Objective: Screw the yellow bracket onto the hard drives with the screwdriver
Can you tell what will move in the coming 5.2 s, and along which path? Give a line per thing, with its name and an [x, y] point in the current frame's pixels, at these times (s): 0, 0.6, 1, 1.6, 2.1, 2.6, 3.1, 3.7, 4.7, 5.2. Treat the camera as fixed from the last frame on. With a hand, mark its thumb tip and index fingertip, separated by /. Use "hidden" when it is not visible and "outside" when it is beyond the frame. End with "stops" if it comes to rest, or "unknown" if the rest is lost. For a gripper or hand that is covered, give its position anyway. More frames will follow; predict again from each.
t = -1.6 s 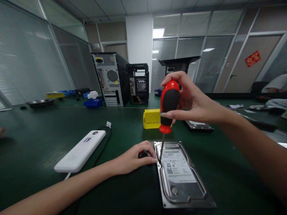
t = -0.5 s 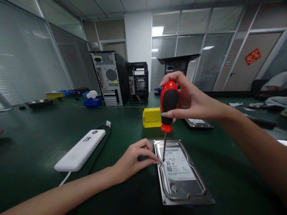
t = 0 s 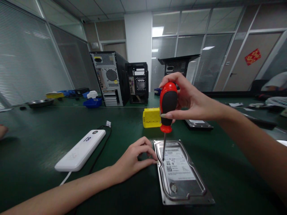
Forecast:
red and black screwdriver: [168, 116] [166, 116] [172, 111] [168, 114] [162, 118] [164, 118] stops
left hand: [157, 162]/[157, 160] [150, 145]/[144, 159] [158, 160]/[158, 158] [164, 168]/[160, 163] [167, 168]/[164, 165] [157, 166]/[158, 159] [158, 167]/[159, 163] [156, 163]/[159, 163] [155, 165]/[156, 163] [155, 165]/[159, 164]
right hand: [168, 120]/[161, 89] [166, 119]/[159, 89] [171, 111]/[169, 82] [168, 119]/[164, 82] [161, 126]/[154, 90] [165, 124]/[156, 90] [166, 122]/[159, 85] [166, 122]/[161, 86] [167, 124]/[161, 86] [167, 124]/[159, 88]

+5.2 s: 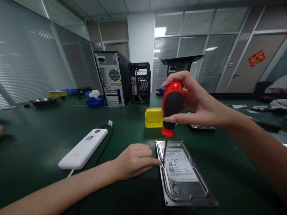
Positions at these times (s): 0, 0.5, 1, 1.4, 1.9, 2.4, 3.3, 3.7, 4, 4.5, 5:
red and black screwdriver: [170, 117] [167, 117] [167, 117] [167, 117] [166, 117] [166, 117] [166, 118] [165, 118] [163, 119] [160, 119] [163, 117]
left hand: [156, 165]/[161, 163] [156, 166]/[159, 158] [158, 167]/[160, 162] [158, 166]/[159, 162] [157, 166]/[159, 162] [157, 166]/[160, 162] [157, 166]/[159, 161] [157, 165]/[160, 162] [162, 164]/[160, 162] [162, 164]/[160, 162] [163, 161]/[160, 162]
right hand: [171, 124]/[164, 88] [167, 122]/[161, 90] [166, 123]/[161, 90] [166, 122]/[160, 90] [166, 122]/[161, 90] [165, 123]/[158, 88] [166, 125]/[154, 89] [161, 124]/[158, 96] [159, 128]/[152, 90] [160, 113]/[145, 89] [155, 106]/[151, 89]

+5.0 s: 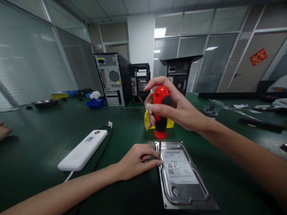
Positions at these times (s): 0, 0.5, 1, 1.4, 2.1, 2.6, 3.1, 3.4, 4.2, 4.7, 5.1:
right hand: [152, 108]/[149, 91] [155, 104]/[151, 94] [164, 90]/[147, 90] [158, 96]/[157, 95] [163, 86]/[149, 91] [159, 92]/[157, 93] [157, 94]/[155, 93] [155, 99]/[145, 94] [152, 104]/[154, 96] [154, 98]/[151, 97] [156, 95]/[146, 93]

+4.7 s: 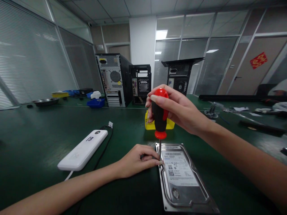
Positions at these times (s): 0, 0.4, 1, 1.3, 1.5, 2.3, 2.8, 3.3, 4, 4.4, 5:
right hand: [155, 99]/[152, 98] [158, 96]/[147, 94] [161, 96]/[149, 91] [156, 107]/[154, 98] [164, 93]/[150, 95] [156, 103]/[153, 97] [158, 98]/[149, 95] [159, 96]/[160, 94] [165, 85]/[154, 95] [164, 88]/[157, 96] [168, 88]/[156, 94]

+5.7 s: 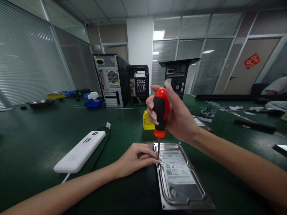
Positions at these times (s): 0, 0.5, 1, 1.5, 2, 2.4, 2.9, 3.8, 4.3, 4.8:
red and black screwdriver: [161, 119] [158, 118] [161, 119] [162, 119] [159, 118] [159, 117] [164, 115] [200, 137] [190, 146] [183, 141]
silver hard drive with white label: [180, 173] [180, 173] [180, 173] [180, 173] [180, 173] [180, 173] [180, 173] [178, 164] [166, 146] [162, 143]
left hand: [159, 162]/[159, 162] [157, 156]/[158, 159] [157, 157]/[157, 160] [158, 155]/[157, 159] [158, 157]/[158, 160] [157, 156]/[158, 158] [155, 146]/[157, 152] [173, 202]/[157, 134] [165, 171]/[148, 123] [159, 163]/[147, 124]
right hand: [161, 89]/[152, 92] [162, 90]/[148, 94] [153, 100]/[154, 97] [155, 99]/[156, 97] [155, 97]/[153, 97] [150, 102]/[153, 94] [157, 99]/[155, 93] [182, 120]/[184, 123] [174, 124]/[176, 130] [172, 119]/[173, 121]

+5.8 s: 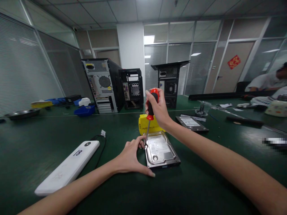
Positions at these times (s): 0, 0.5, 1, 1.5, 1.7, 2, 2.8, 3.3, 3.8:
left hand: [152, 174]/[147, 137] [153, 171]/[147, 137] [154, 171]/[147, 141] [153, 171]/[147, 141] [153, 171]/[147, 141] [154, 171]/[147, 141] [155, 173]/[148, 142] stops
right hand: [148, 93]/[151, 92] [148, 94]/[151, 92] [148, 94]/[152, 92] [143, 98]/[145, 95] [143, 99]/[140, 90] [143, 98]/[148, 92] [148, 102]/[148, 97] [149, 101]/[149, 97] [145, 106]/[147, 95]

